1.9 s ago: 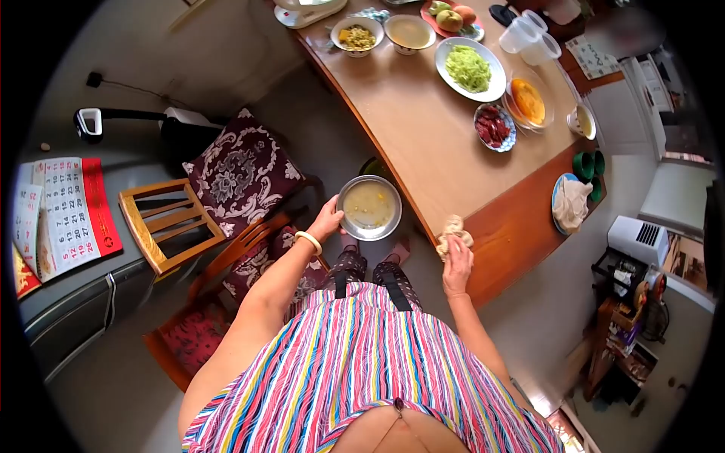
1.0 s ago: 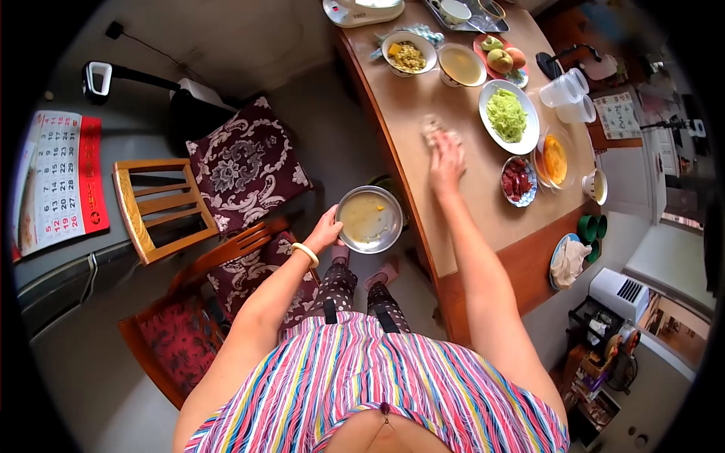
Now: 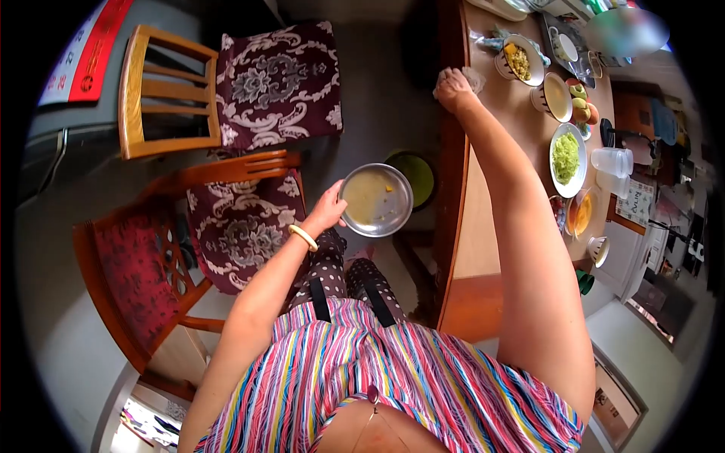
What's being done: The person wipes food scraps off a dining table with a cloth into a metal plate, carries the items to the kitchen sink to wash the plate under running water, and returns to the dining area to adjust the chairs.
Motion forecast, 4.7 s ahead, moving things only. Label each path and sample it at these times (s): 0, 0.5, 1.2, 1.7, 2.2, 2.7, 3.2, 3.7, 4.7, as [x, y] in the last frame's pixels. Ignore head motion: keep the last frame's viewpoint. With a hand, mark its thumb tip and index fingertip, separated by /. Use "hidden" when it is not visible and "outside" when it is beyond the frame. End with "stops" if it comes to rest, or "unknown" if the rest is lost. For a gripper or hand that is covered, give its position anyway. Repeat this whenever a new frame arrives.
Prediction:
round metal plate: [375, 200] [374, 236] [367, 253] [378, 249] [395, 246] [405, 253] [407, 276] [409, 281] [407, 275]
beige wiping cloth: [471, 79] [463, 156] [449, 220] [425, 265] [473, 220] [439, 265] [495, 289] [499, 318] [438, 282]
left hand: [345, 201]/[351, 183] [343, 240]/[349, 220] [337, 260]/[342, 236] [349, 252]/[356, 232] [367, 247]/[376, 229] [381, 252]/[392, 235] [387, 272]/[398, 263] [389, 277]/[401, 269] [385, 269]/[397, 256]
right hand: [441, 92]/[445, 92] [436, 187]/[439, 181] [432, 275]/[432, 261] [425, 281]/[433, 272] [501, 231]/[492, 218] [461, 291]/[458, 290] [500, 317]/[502, 311] [515, 338]/[523, 331] [464, 312]/[474, 300]

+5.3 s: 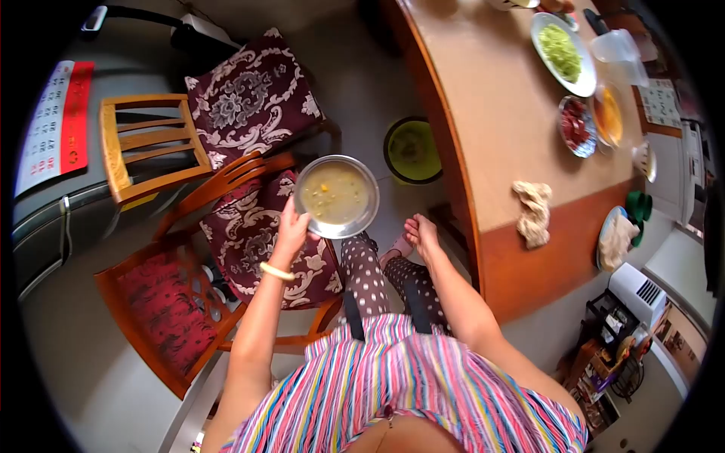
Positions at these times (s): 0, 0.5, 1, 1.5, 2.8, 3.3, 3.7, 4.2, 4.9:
round metal plate: [336, 197] [314, 218] [319, 254] [345, 326] [572, 395] [631, 350] [657, 320] [680, 282] [695, 224]
green waste bin with dark rim: [415, 149] [419, 151] [397, 215] [396, 305] [546, 395] [612, 357] [644, 321] [671, 286] [691, 226]
left hand: [310, 213]/[306, 190] [296, 234]/[290, 218] [298, 278]/[292, 258] [312, 343]/[313, 321] [568, 396]/[574, 389] [631, 349]/[632, 345] [658, 320]/[659, 314] [680, 279]/[680, 276] [694, 223]/[694, 219]
right hand: [418, 212]/[413, 214] [413, 174]/[410, 177] [413, 243]/[410, 249] [410, 331]/[412, 334] [531, 404]/[524, 406] [599, 366]/[594, 369] [634, 329]/[630, 332] [662, 292]/[660, 293] [685, 234]/[684, 237]

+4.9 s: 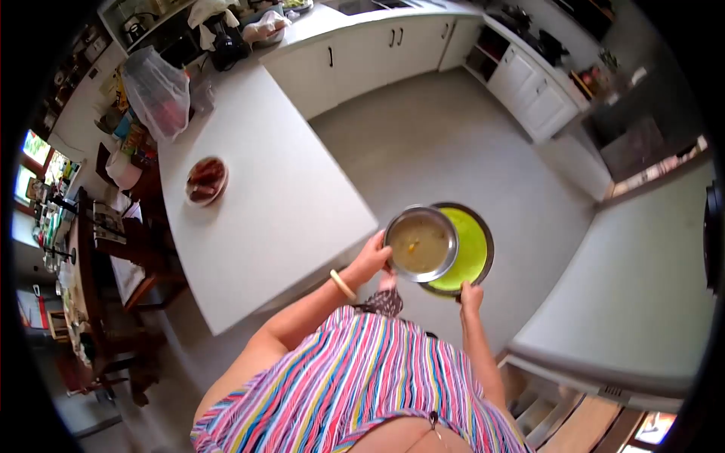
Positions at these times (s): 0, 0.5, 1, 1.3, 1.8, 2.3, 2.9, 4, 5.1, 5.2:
round metal plate: [420, 243] [394, 121] [342, 107] [329, 100] [339, 37] [361, 2] [365, 23] [366, 9] stops
green waste bin with dark rim: [455, 249] [423, 128] [360, 123] [345, 120] [350, 103] stops
left hand: [392, 250]/[399, 235] [381, 131]/[375, 124] [339, 113]/[333, 111] [327, 103]/[320, 103] [334, 39]/[330, 39] [355, 5]/[353, 5] [360, 22]/[354, 21] [366, 11]/[363, 12] [361, 11]/[356, 10] [361, 11]/[357, 10]
right hand: [464, 281]/[460, 291] [441, 154]/[442, 161] [378, 139]/[382, 144] [358, 135]/[360, 139] [410, 93]/[411, 95] [433, 25]/[432, 27] [432, 4]/[432, 5] [370, 4]/[367, 5] [379, 7]/[376, 5] [380, 7]/[377, 6]

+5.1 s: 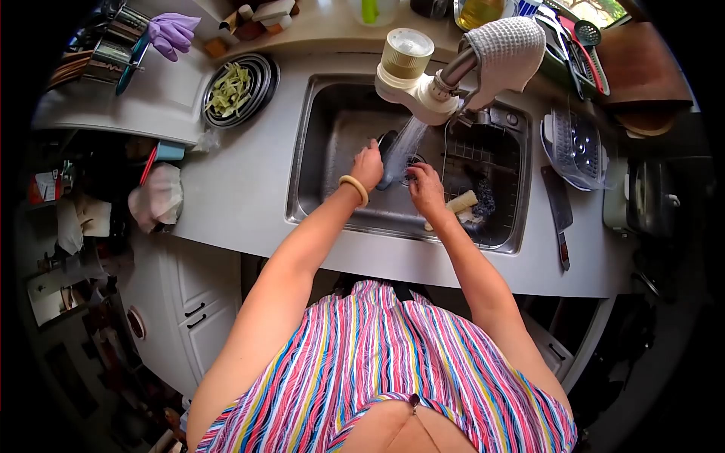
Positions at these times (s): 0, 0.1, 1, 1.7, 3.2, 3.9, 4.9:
round metal plate: [389, 159] [386, 161] [418, 153] [411, 161] [383, 160] [395, 169] [409, 175]
beige loofah scrubber: [459, 204] [459, 204] [459, 204] [459, 204] [379, 175] [407, 156] [382, 152]
left hand: [373, 157]/[371, 139] [372, 159]/[372, 143] [410, 170]/[396, 169] [396, 155]/[396, 155] [356, 159]/[364, 163] [366, 160]/[373, 164] [368, 164]/[378, 167]
right hand: [413, 181]/[411, 170] [419, 178]/[418, 170] [435, 177]/[442, 164] [434, 171]/[437, 165] [381, 181]/[386, 174] [409, 158]/[412, 160] [382, 156]/[386, 156]

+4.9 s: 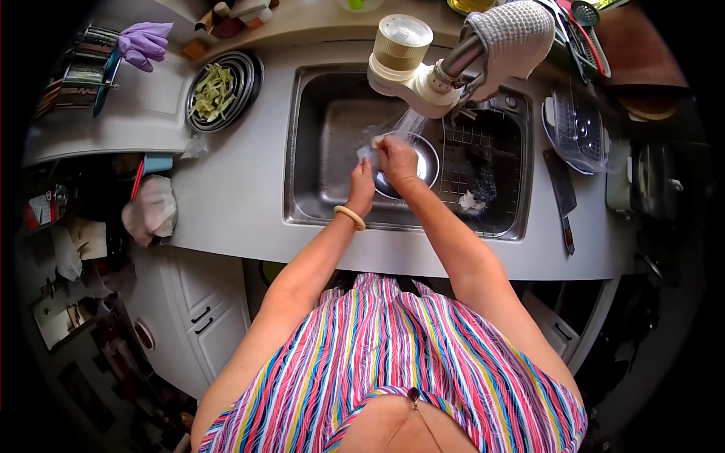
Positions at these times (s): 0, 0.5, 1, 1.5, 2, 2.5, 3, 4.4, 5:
round metal plate: [408, 165] [389, 165] [399, 158] [405, 172] [386, 162] [400, 164] [400, 176] [390, 161] [387, 168]
beige loofah scrubber: [378, 143] [407, 155] [379, 160] [386, 144] [403, 155] [400, 154] [397, 152] [387, 139] [406, 141]
left hand: [365, 157]/[375, 159] [361, 146]/[362, 143] [363, 144]/[365, 140] [362, 155]/[372, 159] [356, 144]/[358, 144] [363, 148]/[372, 151] [365, 162]/[374, 165] [374, 150]/[381, 149] [376, 148]/[381, 150]
right hand: [379, 148]/[382, 147] [404, 157]/[406, 156] [374, 161]/[378, 158] [386, 150]/[389, 147] [405, 156]/[408, 154] [374, 160]/[378, 158] [395, 153]/[397, 152] [391, 148]/[396, 138] [404, 141]/[406, 132]

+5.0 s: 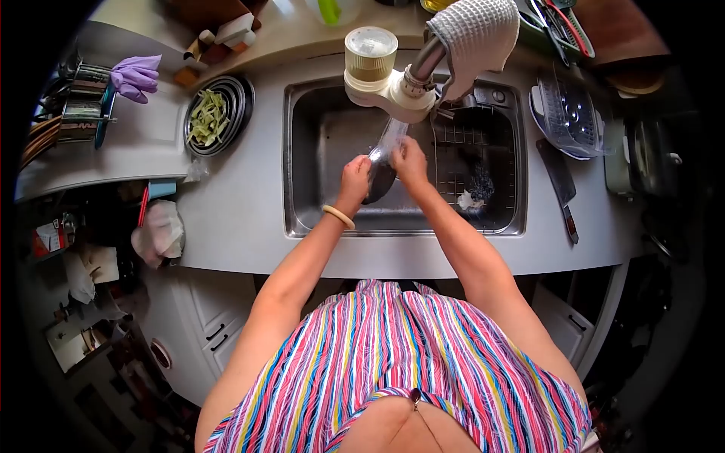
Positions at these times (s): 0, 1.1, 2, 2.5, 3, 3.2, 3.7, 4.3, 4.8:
round metal plate: [381, 176] [375, 160] [376, 169] [375, 154] [383, 165] [382, 166] [366, 178] [321, 182] [289, 192]
beige loofah scrubber: [398, 147] [387, 149] [462, 188] stops
cleaver with wooden handle: [558, 183] [558, 183] [558, 183] [558, 183] [558, 183] [558, 183] [553, 183] [410, 179] outside
left hand: [368, 157]/[373, 159] [369, 146]/[374, 149] [378, 195]/[381, 192] [355, 174]/[355, 174] [382, 180]/[387, 185] [384, 179]/[398, 195] [388, 206]/[391, 209] [342, 213]/[341, 216] [280, 217]/[280, 226]
right hand: [394, 148]/[396, 138] [379, 158]/[392, 142] [403, 172]/[399, 175] [422, 145]/[422, 142] [470, 119]/[463, 118] [555, 205]/[560, 190] [561, 220]/[565, 213] [414, 213]/[421, 219] [237, 13]/outside

